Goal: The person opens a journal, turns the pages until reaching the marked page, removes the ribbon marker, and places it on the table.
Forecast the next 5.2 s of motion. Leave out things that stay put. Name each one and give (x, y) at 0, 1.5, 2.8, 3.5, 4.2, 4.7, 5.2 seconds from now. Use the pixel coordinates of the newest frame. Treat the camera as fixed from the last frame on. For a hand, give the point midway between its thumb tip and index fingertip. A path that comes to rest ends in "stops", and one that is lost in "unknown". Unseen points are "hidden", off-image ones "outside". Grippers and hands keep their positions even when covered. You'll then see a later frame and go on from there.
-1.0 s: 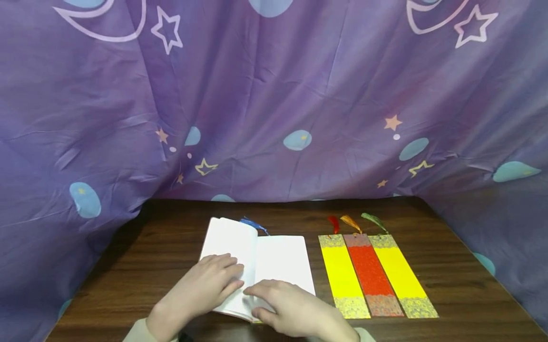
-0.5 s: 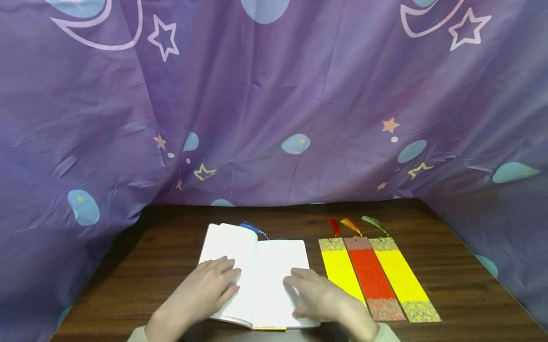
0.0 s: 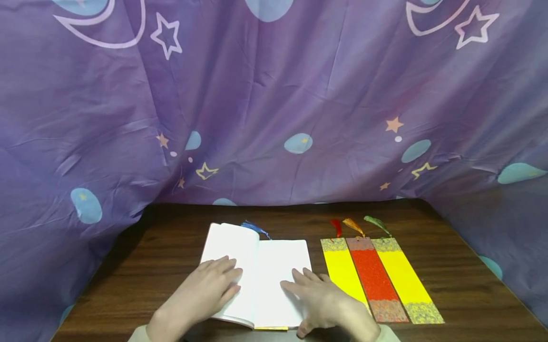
left hand: (249, 276) (249, 276) (248, 275) (241, 255) (246, 257) (252, 274) (248, 275)
right hand: (296, 304) (289, 267) (291, 254) (257, 286) (244, 306) (254, 306) (280, 272)

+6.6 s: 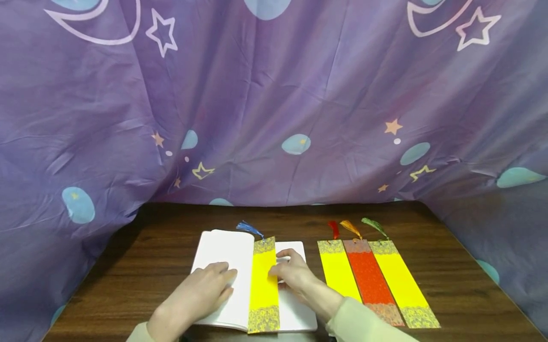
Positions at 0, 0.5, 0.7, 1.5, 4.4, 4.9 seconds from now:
yellow bookmark with blue tassel: (264, 285) (267, 282) (274, 282) (314, 248) (430, 280) (429, 280)
right hand: (280, 263) (282, 263) (288, 260) (326, 231) (437, 263) (434, 261)

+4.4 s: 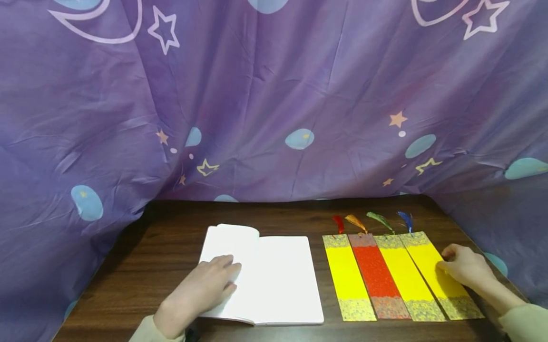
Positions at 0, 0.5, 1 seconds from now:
right hand: (444, 257) (441, 255) (432, 247)

